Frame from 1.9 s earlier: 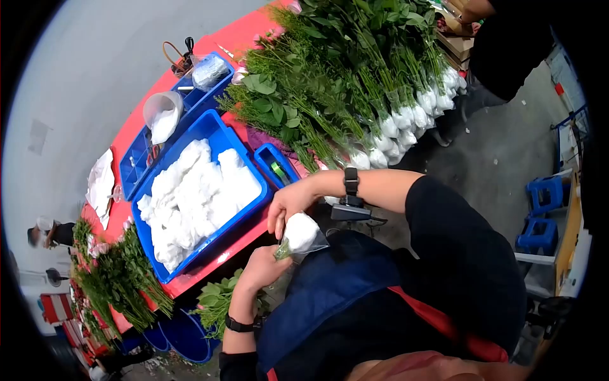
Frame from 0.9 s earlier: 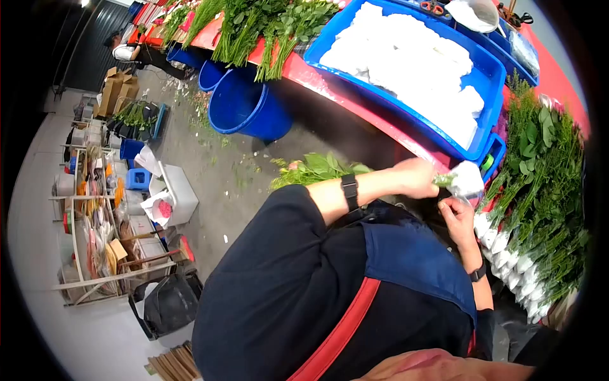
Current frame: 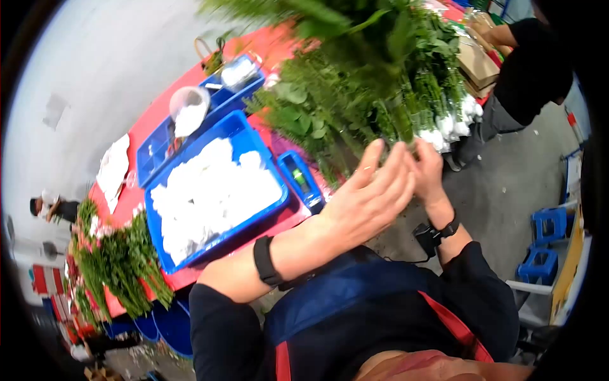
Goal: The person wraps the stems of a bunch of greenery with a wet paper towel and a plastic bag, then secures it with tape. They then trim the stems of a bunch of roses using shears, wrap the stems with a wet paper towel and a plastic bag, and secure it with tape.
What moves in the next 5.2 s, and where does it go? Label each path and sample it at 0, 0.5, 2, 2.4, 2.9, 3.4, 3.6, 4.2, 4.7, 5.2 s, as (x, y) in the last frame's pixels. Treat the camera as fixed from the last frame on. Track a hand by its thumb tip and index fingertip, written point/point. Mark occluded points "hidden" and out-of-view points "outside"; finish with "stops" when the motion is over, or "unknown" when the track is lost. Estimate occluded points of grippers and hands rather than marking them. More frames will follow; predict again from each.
bunch of pink roses and greenery with wrapped stems: (366, 52) (432, 48) hidden hidden hidden hidden hidden hidden hidden hidden
bunch of pale pink roses: hidden hidden (107, 289) (121, 312) (141, 312) (151, 328) (155, 321) (190, 298) (180, 300) (180, 288)
white wet paper towel: hidden hidden hidden hidden hidden hidden hidden (205, 225) (188, 223) (189, 204)
left hand: (385, 200)/(404, 173) (273, 250)/(270, 230) (115, 293)/(118, 295) (128, 296)/(134, 292) (162, 304)/(166, 305) (195, 319)/(193, 320) (196, 336)/(185, 333) (192, 268)/(195, 269) (192, 262)/(193, 263) (177, 252)/(179, 254)
right hand: (403, 151)/(407, 144) (452, 109)/(459, 101) (144, 251)/(140, 249) (147, 305)/(150, 297) (171, 299)/(174, 292) (173, 303)/(174, 297) (176, 295)/(176, 288) (204, 227)/(201, 223) (187, 224)/(187, 220) (188, 202)/(190, 203)

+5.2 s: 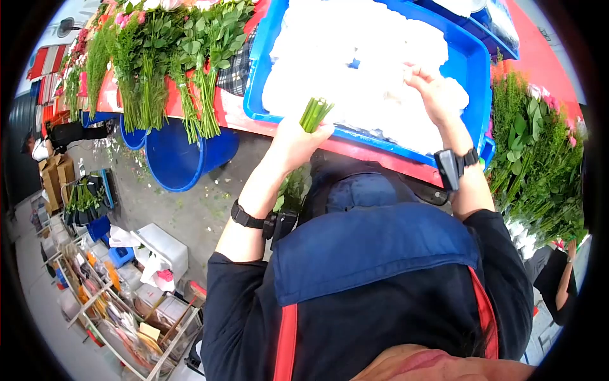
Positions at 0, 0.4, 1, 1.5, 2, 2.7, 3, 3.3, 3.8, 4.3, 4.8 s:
bunch of pale pink roses: (294, 181) (314, 167) (326, 166) (345, 170) (335, 167) (357, 182) (366, 182) (365, 182) (368, 175) (360, 171) (360, 167)
white wet paper towel: (400, 81) (366, 90) (384, 95) (395, 110) (374, 103) (404, 127) (407, 134) (410, 127) (398, 123) (390, 118) (393, 117)
left hand: (331, 126)/(326, 126) (355, 109)/(350, 97) (372, 110)/(365, 103) (388, 120)/(376, 111) (369, 113)/(356, 106) (402, 142)/(392, 129) (403, 144)/(397, 135) (404, 142)/(397, 133) (398, 126)/(390, 127) (386, 126)/(381, 122) (389, 129)/(382, 116)
right hand: (404, 80)/(401, 80) (375, 85)/(372, 74) (411, 95)/(407, 88) (417, 108)/(410, 106) (474, 105)/(462, 94) (412, 139)/(411, 136) (420, 142)/(415, 127) (422, 147)/(418, 134) (431, 133)/(428, 125) (465, 87)/(462, 89) (460, 103)/(461, 91)

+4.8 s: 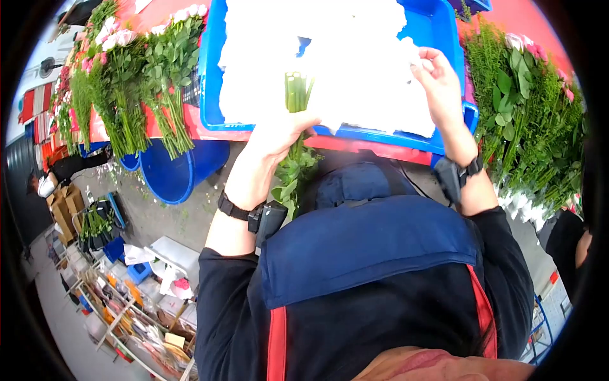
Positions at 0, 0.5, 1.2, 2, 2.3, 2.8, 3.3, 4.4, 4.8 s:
bunch of pale pink roses: (295, 164) (302, 169) (302, 167) (302, 168) (293, 177) (303, 180) (307, 177) (247, 178) (293, 187)
white wet paper towel: (324, 103) (338, 108) (327, 113) (337, 106) (345, 79) (325, 96) (321, 84) (248, 102) (307, 102)
clear plastic bag: hidden hidden hidden hidden hidden hidden hidden outside (333, 100)
left hand: (321, 117)/(312, 105) (330, 117)/(327, 100) (322, 129)/(308, 96) (324, 103)/(319, 99) (331, 112)/(325, 114) (333, 119)/(338, 111) (316, 104)/(332, 107) (254, 119)/(256, 109) (307, 120)/(309, 110)
right hand: (412, 68)/(412, 55) (359, 102)/(356, 92) (398, 99)/(409, 81) (362, 95)/(358, 91) (361, 86)/(372, 69) (327, 111)/(320, 80) (313, 105)/(306, 104) outside (321, 96)/(317, 92)

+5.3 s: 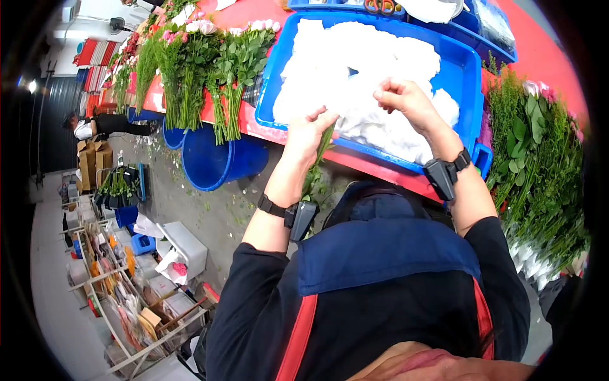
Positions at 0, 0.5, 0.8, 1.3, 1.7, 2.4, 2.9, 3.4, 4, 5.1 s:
bunch of pale pink roses: (316, 171) (285, 177) (267, 179) (272, 183) (275, 179) (315, 200) (372, 220) (406, 249) (355, 213) (371, 213)
white wet paper towel: (328, 100) (305, 105) (315, 109) (297, 102) (309, 110) (359, 138) (451, 221) (475, 269) (461, 236) hidden
clear plastic bag: (360, 95) (317, 103) (312, 117) (290, 132) (305, 136) (356, 148) (448, 224) (472, 269) (459, 236) hidden
left hand: (335, 113)/(334, 110) (299, 117)/(306, 111) (319, 133)/(321, 130) (281, 99)/(303, 106) (297, 140)/(305, 130) (356, 164)/(353, 167) (424, 228)/(419, 219) (452, 273)/(443, 267) (432, 224)/(429, 220) (439, 224)/(433, 219)
right hand: (374, 97)/(375, 100) (333, 105)/(332, 104) (313, 126)/(314, 124) (273, 175)/(284, 162) (288, 177)/(296, 169) (346, 201)/(352, 198) (468, 215)/(467, 212) (472, 242)/(481, 231) (446, 245)/(442, 253) (451, 250)/(460, 240)

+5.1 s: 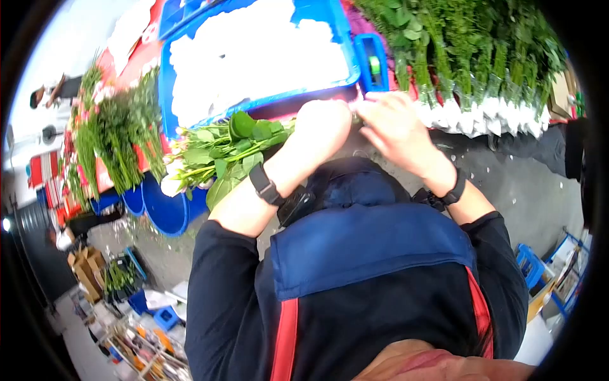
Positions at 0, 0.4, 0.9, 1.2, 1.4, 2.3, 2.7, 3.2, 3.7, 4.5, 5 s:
bunch of pale pink roses: (255, 143) (302, 16) (538, 46) hidden hidden hidden hidden hidden hidden hidden hidden
bunch of pink and white roses with greenery: hidden hidden hidden hidden hidden (99, 139) (87, 176) (134, 177) (175, 162) (191, 149) (196, 141)
left hand: (344, 117)/(335, 117) (441, 128)/(466, 110) (339, 114)/(351, 83) (226, 157)/(217, 147) (176, 163)/(176, 161) (104, 157)/(99, 160) (88, 170)/(90, 166) (166, 182)/(156, 168) (219, 129)/(213, 122) (201, 97)/(203, 106) (207, 85)/(208, 85)
right hand: (369, 130)/(364, 109) (428, 125)/(430, 117) (552, 111)/(557, 113) (534, 99)/(540, 96) (541, 103)/(546, 103) (230, 51)/(223, 40) (129, 164)/(120, 146) (180, 160)/(184, 152) (208, 97)/(208, 94) (212, 80)/(214, 74) (215, 85)/(216, 81)

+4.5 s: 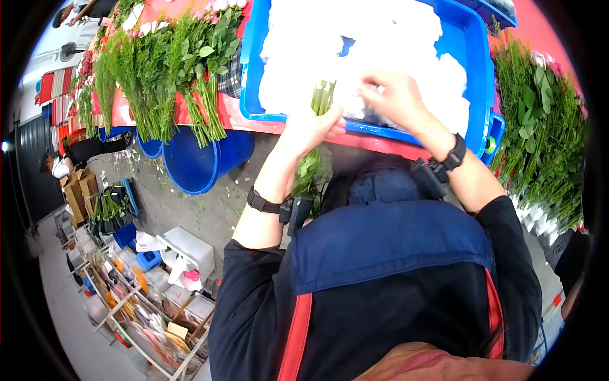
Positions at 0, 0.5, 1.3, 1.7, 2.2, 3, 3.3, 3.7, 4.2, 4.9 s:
bunch of pink and white roses with greenery: (308, 167) (328, 167) (340, 173) (330, 164) (341, 179) (342, 170) (338, 162) (351, 172) (343, 169) (366, 164)
white wet paper towel: (350, 95) (369, 95) (392, 104) (354, 100) (391, 113) (393, 108) (366, 104) (400, 120) (393, 108) (407, 96)
left hand: (344, 105)/(338, 114) (369, 102)/(362, 96) (372, 111)/(368, 114) (349, 107)/(342, 101) (384, 122)/(373, 120) (368, 114)/(366, 118) (357, 107)/(355, 109) (394, 116)/(387, 117) (389, 123)/(378, 135) (423, 127)/(420, 112)
right hand: (363, 88)/(366, 80) (380, 109)/(376, 99) (419, 101)/(411, 98) (458, 95)/(452, 87) (404, 117)/(401, 103) (422, 108)/(418, 105) (461, 98)/(457, 92) (410, 113)/(410, 105) (445, 51)/(446, 49) (412, 104)/(412, 74)

